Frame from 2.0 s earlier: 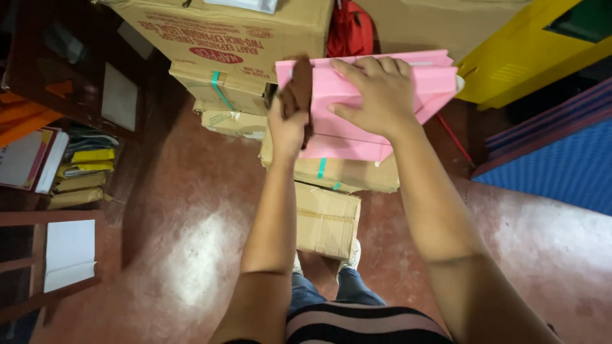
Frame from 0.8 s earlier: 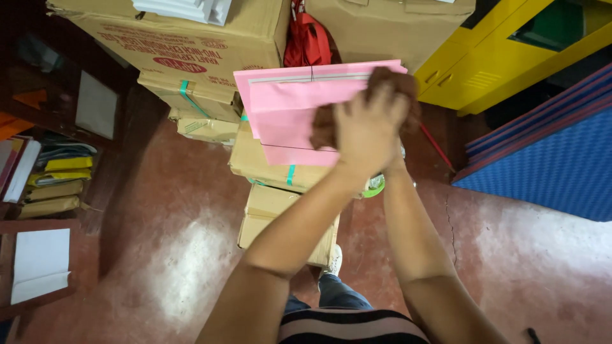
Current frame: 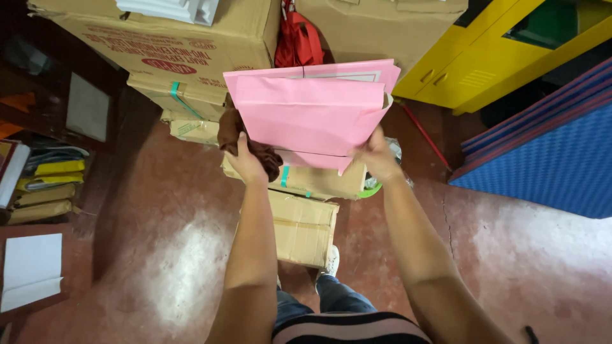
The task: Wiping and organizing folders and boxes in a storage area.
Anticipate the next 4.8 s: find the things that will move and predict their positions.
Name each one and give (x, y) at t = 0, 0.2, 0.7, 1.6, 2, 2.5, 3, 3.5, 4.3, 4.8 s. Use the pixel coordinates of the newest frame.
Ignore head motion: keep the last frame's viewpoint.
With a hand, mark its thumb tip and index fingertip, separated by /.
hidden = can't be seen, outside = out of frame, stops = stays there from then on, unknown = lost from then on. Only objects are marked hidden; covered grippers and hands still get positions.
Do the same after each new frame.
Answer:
plain pink expanding folder: (308, 118) (302, 120) (330, 114) (401, 133) (379, 145) (343, 135) (293, 138) (261, 129) outside outside
brown cloth: (249, 145) (254, 154) (294, 160) (276, 140) stops
left hand: (247, 129)/(233, 133) (246, 131)/(236, 133) (293, 135)/(281, 128) (361, 160)/(342, 139) (338, 156)/(331, 150) (311, 154)/(298, 151) (255, 173)/(218, 127) (218, 153)/(183, 105) outside outside
right hand: (347, 154)/(367, 115) (338, 151)/(354, 122) (359, 134)/(382, 120) (427, 151)/(445, 148) (415, 146)/(432, 107) (381, 185)/(417, 133) (354, 175)/(368, 140) (329, 169)/(345, 125) outside outside

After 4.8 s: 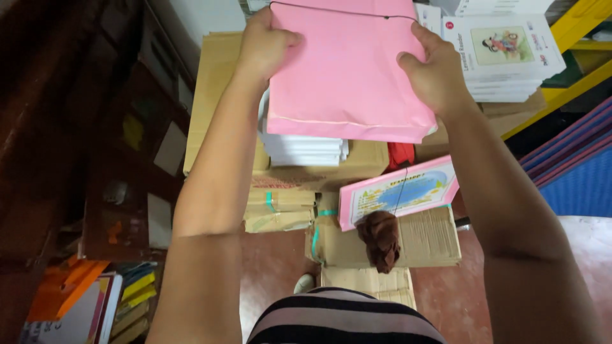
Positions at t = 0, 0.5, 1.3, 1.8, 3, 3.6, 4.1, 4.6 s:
plain pink expanding folder: (346, 57) (341, 33) (338, 29) (347, 35) (388, 109) hidden hidden hidden
brown cloth: (380, 240) (380, 240) (380, 240) (380, 240) (380, 240) (380, 240) (380, 240) (400, 248)
left hand: (298, 39)/(292, 22) (320, 22)/outside (328, 31)/(306, 20) (338, 39)/outside (421, 146)/(420, 111) (389, 231)/(394, 201) (388, 258)/(390, 223) (403, 242)/(397, 232)
right hand: (402, 55)/(417, 26) (351, 26)/(373, 6) (335, 55)/(340, 22) (345, 61)/(358, 15) (428, 168)/(442, 128) (422, 237)/(432, 204) (402, 248)/(402, 215) (395, 274)/(405, 228)

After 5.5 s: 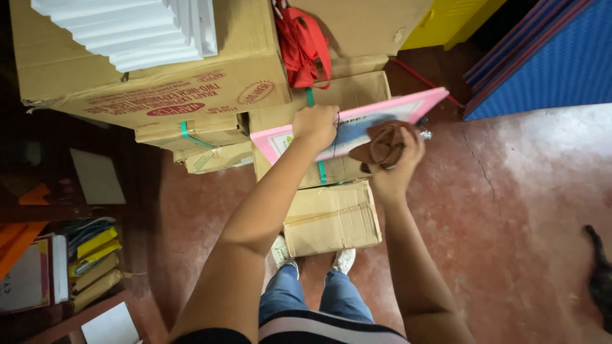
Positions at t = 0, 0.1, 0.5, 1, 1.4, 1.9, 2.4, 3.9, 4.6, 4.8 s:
pink folder with printed floral label: (346, 132) (347, 137) (330, 147) (333, 149) (333, 152) (332, 149) (327, 149) (349, 127) (355, 127) (353, 145)
brown cloth: (384, 146) (401, 145) (386, 129) (407, 121) (339, 127) (423, 123) (423, 124) (435, 78) (434, 81) (370, 97)
left hand: (332, 124)/(333, 123) (332, 130)/(335, 132) (317, 140)/(322, 140) (322, 140)/(318, 140) (333, 142)/(320, 142) (321, 141)/(323, 143) (383, 143)/(386, 127) (325, 127)/(325, 113) (333, 120)/(338, 103) (361, 97)/(356, 98)
right hand: (370, 160)/(404, 128) (384, 150)/(424, 130) (396, 143)/(386, 108) (420, 129)/(413, 111) (343, 139)/(337, 119) (428, 131)/(433, 113) (424, 133)/(434, 116) (440, 94)/(451, 62) (425, 84)/(450, 60) (364, 112)/(385, 64)

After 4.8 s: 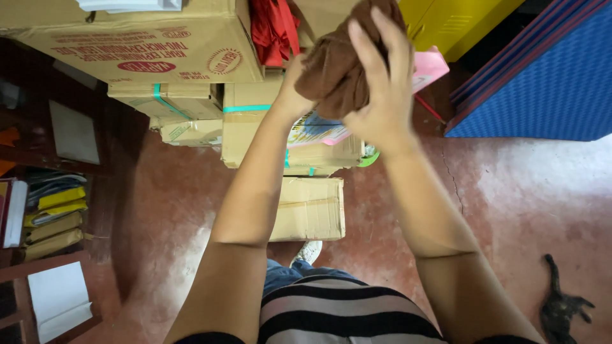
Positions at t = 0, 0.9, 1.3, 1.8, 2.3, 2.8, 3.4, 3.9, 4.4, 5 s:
pink folder with printed floral label: (330, 122) (334, 118) (326, 124) (318, 129) (318, 128) (311, 124) (318, 129) (314, 129) (320, 126) (329, 128)
brown cloth: (342, 65) (426, 118) (400, 119) (386, 100) (258, 144) (261, 132) (334, 86) (300, 91) (281, 163) (360, 162)
left hand: (341, 73)/(336, 73) (305, 89)/(298, 72) (285, 117)/(272, 87) (256, 153)/(249, 126) (226, 136)/(238, 125) (270, 170)/(242, 136) (269, 182)/(261, 147) (262, 167)/(257, 153) (278, 170)/(262, 165) (281, 173)/(266, 170)
right hand: (334, 79)/(354, 27) (414, 128)/(416, 121) (393, 123)/(406, 116) (382, 104)/(404, 88) (266, 161)/(243, 141) (266, 148)/(247, 127) (328, 99)/(329, 89) (305, 107)/(300, 94) (276, 156)/(282, 160) (363, 177)/(361, 157)

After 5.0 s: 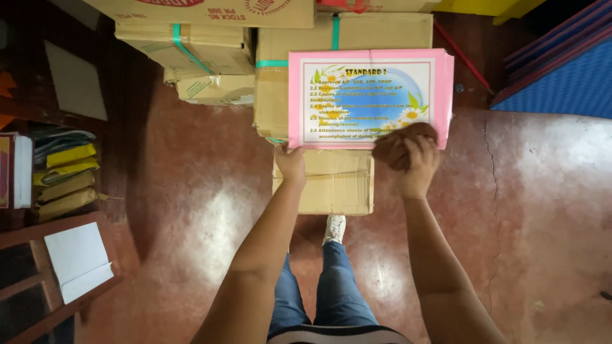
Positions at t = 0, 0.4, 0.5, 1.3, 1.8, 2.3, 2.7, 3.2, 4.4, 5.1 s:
pink folder with printed floral label: (367, 100) (359, 98) (360, 96) (370, 96) (404, 108) (469, 60) (370, 75) (378, 80) (366, 68) (366, 74)
brown cloth: (402, 145) (364, 142) (387, 135) (460, 87) (525, 108) (456, 140) (329, 153) (386, 115) (362, 71) (375, 55)
left hand: (306, 148)/(289, 143) (315, 164)/(298, 134) (317, 164)/(299, 132) (366, 139)/(362, 117) (386, 91)/(380, 71) outside/(445, 6) (305, 94)/(313, 73) (328, 83)/(324, 75) (332, 85)/(309, 55) (335, 88)/(310, 57)
right hand: (402, 162)/(405, 140) (368, 163)/(363, 134) (384, 159)/(386, 129) (442, 101)/(463, 94) (527, 89)/(531, 92) (443, 132)/(445, 135) (334, 162)/(338, 139) (380, 125)/(402, 103) (359, 96)/(357, 69) (384, 76)/(383, 48)

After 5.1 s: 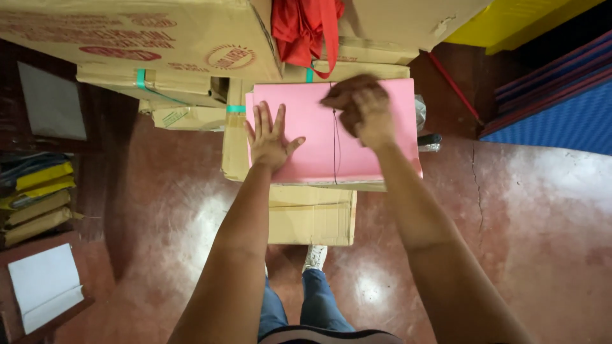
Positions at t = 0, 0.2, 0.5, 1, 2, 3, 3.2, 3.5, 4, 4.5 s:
brown cloth: (352, 99) (407, 83) (341, 96) (372, 79) (353, 135) (327, 134) (324, 120) (269, 152) (403, 129) (354, 124)
left hand: (306, 137)/(283, 104) (306, 136)/(283, 103) (306, 136)/(282, 103) (303, 134)/(279, 101) (301, 132)/(277, 99) (242, 115)/(248, 100) (233, 129)/(236, 122) (235, 143)/(248, 133) (322, 177)/(309, 146) (310, 170)/(294, 147)
right hand: (361, 120)/(360, 93) (403, 104)/(415, 77) (344, 118)/(344, 94) (368, 99)/(372, 78) (362, 145)/(355, 128) (320, 148)/(325, 134) (303, 140)/(315, 115) (263, 167)/(265, 150) (387, 150)/(396, 146) (351, 141)/(358, 131)

